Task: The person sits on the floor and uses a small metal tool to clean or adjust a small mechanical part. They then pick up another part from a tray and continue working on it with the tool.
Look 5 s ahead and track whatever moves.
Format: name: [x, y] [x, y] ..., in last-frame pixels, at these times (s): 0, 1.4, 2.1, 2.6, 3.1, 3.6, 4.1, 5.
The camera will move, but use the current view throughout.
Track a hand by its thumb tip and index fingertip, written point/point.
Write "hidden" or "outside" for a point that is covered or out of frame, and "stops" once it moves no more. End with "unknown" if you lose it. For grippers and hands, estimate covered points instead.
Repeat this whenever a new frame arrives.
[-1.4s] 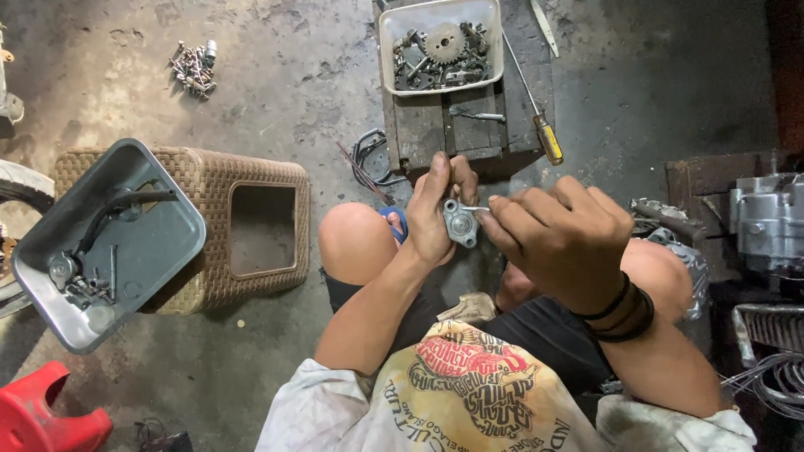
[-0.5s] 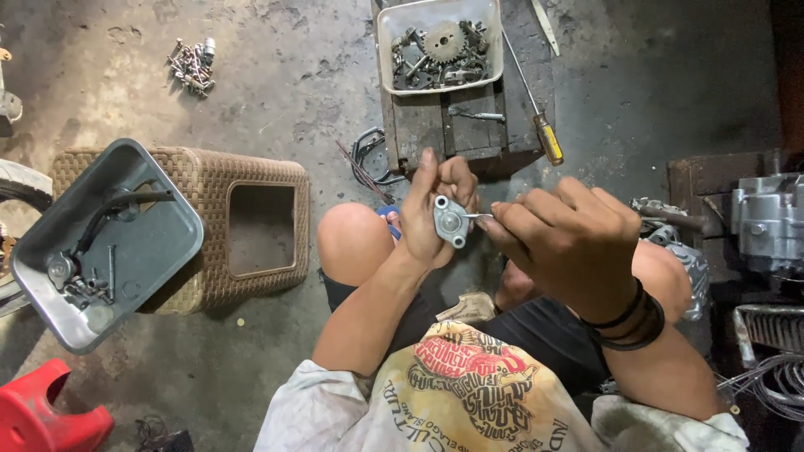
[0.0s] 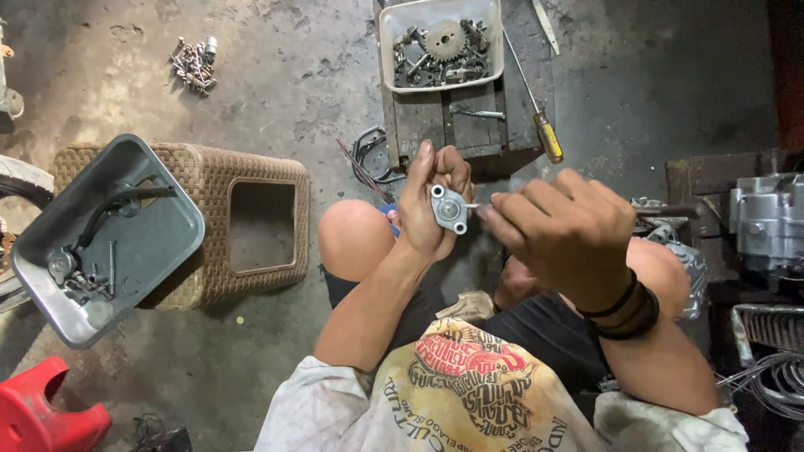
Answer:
silver flanged chain tensioner: [448, 210] [463, 184] [467, 180] [468, 175] [471, 175] [439, 150] [432, 140] [421, 147]
T-handle metal tool: [580, 208] [581, 210] [585, 213] [589, 207] [590, 207] [610, 112] [554, 80] [534, 68]
left hand: [428, 146]/[455, 189] [428, 175]/[482, 153] [443, 173]/[474, 148] [448, 170]/[472, 139] [451, 168]/[475, 136] [434, 149]/[434, 126] [446, 141]/[434, 121] [434, 160]/[412, 130]
right hand: [483, 192]/[521, 227] [497, 189]/[511, 198] [492, 186]/[508, 203] [491, 179]/[508, 193] [489, 179]/[515, 203] [601, 114]/[599, 105] outside/[566, 7] [530, 24]/[540, 9]

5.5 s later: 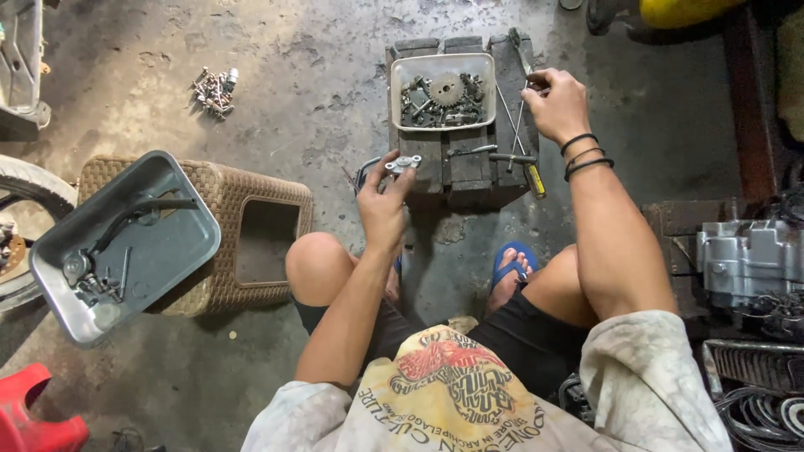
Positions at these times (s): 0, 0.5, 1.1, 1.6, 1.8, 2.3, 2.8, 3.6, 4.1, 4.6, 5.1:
silver flanged chain tensioner: [403, 164] [428, 161] [419, 152] [419, 153] [419, 154] [419, 155] [419, 155] hidden hidden hidden hidden
small metal rocker arm: hidden hidden hidden hidden hidden [452, 73] [398, 59] [467, 113] [493, 118] [571, 147] [570, 160]
short steel shaft: [482, 148] [469, 151] hidden hidden hidden hidden [465, 140] [484, 140] hidden hidden hidden
left hand: [414, 170]/[401, 151] [443, 162]/[426, 152] [417, 142]/[412, 133] [450, 124]/[447, 112] [455, 124]/[456, 114] [448, 82]/[447, 82] [391, 53]/[397, 52] [468, 125]/[473, 99] [487, 125]/[492, 106] [568, 159]/[562, 127] [554, 166]/[548, 143]
right hand: [523, 87]/[530, 76] [475, 158]/[479, 150] [473, 151]/[476, 143] [536, 111]/[542, 105] [544, 108]/[546, 105] [536, 121]/[540, 120] [475, 150]/[484, 140] [488, 115]/[488, 108] [512, 113]/[507, 121] [593, 153]/[586, 164] [611, 168]/[601, 181]

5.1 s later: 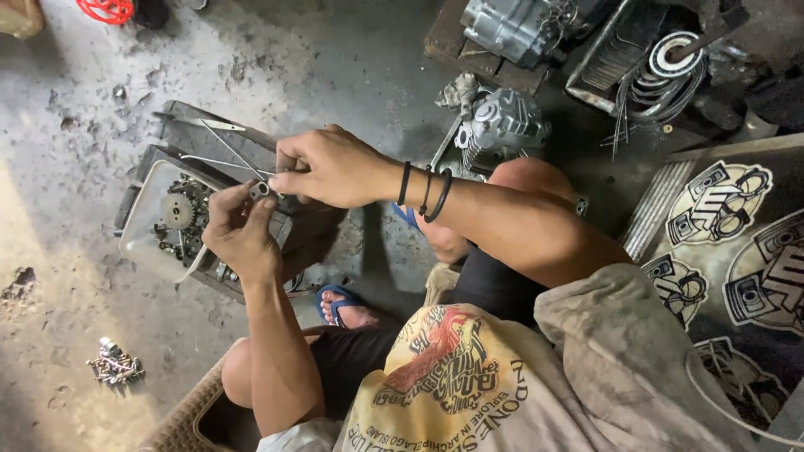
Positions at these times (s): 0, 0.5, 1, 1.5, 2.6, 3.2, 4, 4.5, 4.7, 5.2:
small metal rocker arm: [263, 190] [282, 194] [231, 223] [200, 273] [194, 261] [197, 260] [201, 252] [228, 242] [237, 239] [257, 232]
left hand: [272, 193]/[249, 185] [289, 204]/[265, 193] [232, 240]/[201, 230] [190, 303]/[149, 302] [176, 291]/[138, 290] [188, 281]/[154, 281] [193, 274]/[160, 273] [209, 278]/[204, 268] [180, 287]/[180, 290] [155, 313]/[134, 295]
right hand: [273, 177]/[289, 183] [291, 189]/[293, 195] [221, 226]/[220, 227] [175, 288]/[176, 284] [179, 279]/[153, 264] [170, 273]/[170, 277] [165, 266]/[186, 267] [256, 232]/[256, 215] [261, 233]/[262, 214] [232, 229]/[226, 212]

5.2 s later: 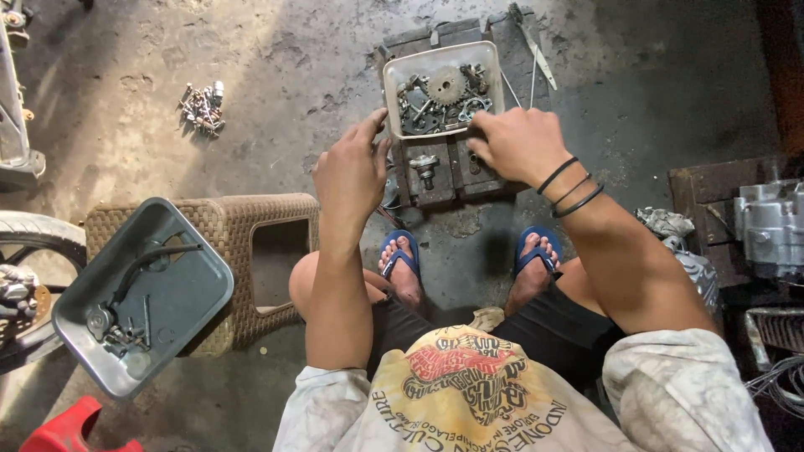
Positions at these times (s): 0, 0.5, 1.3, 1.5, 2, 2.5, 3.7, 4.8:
toothed metal sprocket: [446, 85] [441, 81] [459, 63] [461, 66] [454, 60] [461, 66] hidden [454, 75]
long silver bolt: hidden hidden hidden hidden hidden hidden [441, 95] [464, 100]
left hand: [386, 142]/[386, 113] [398, 142]/[384, 112] [407, 140]/[386, 110] [406, 140]/[386, 109] [405, 141]/[384, 111] [404, 141]/[382, 111] [400, 140]/[381, 112] [444, 176]/[424, 138]
right hand: [474, 143]/[480, 126] [436, 102]/[434, 94] [462, 66]/[464, 56] [466, 66]/[469, 56] [467, 58]/[471, 49] [466, 67]/[473, 52] [460, 104]/[461, 93] [487, 85]/[497, 66]

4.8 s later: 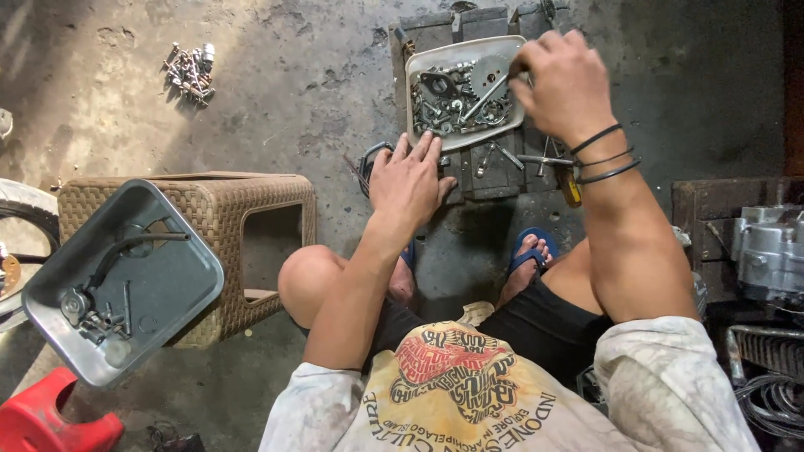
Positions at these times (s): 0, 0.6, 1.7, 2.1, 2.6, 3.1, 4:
toothed metal sprocket: [491, 78] [491, 78] [491, 78] [491, 78] [491, 78] [491, 78] [542, 56]
long silver bolt: [484, 98] [491, 106] [488, 100] [488, 100] [474, 112] [463, 107] hidden
left hand: [454, 178]/[436, 135] [456, 177]/[437, 141] [418, 147]/[400, 104] [408, 142]/[384, 96] [419, 140]/[396, 96] [428, 143]/[400, 96] [424, 97]/[436, 79]
right hand: [510, 84]/[522, 64] [513, 87]/[521, 65] [511, 86]/[530, 46] [510, 90]/[516, 46] [488, 101]/[492, 83] [486, 104]/[492, 85] [557, 43]/[562, 38]

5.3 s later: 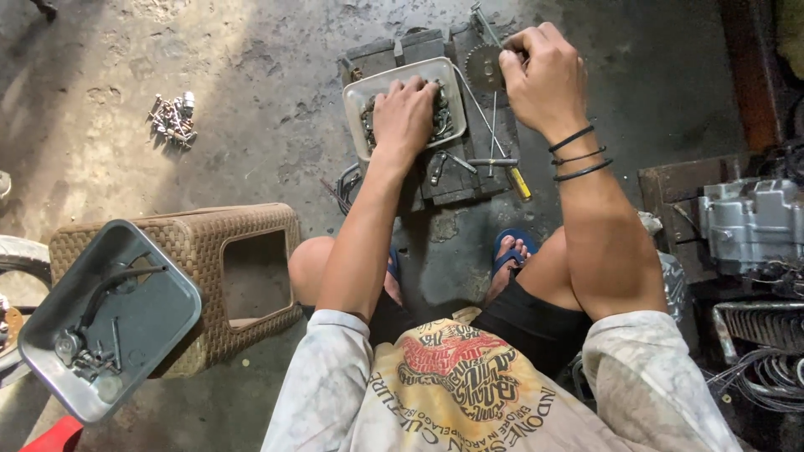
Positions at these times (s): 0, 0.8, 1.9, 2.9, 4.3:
toothed metal sprocket: [486, 68] [463, 74] [415, 123] [415, 123] hidden
small metal rocker arm with ring end: hidden hidden [417, 106] [469, 135] [418, 120]
left hand: [417, 101]/[434, 86] [413, 102]/[429, 86] [423, 118]/[409, 85] [463, 153]/[460, 128] [422, 133]/[413, 109]
right hand: [508, 51]/[510, 51] [483, 58]/[484, 57] [446, 85]/[440, 74] [475, 111]/[472, 128] [456, 162]/[464, 145]

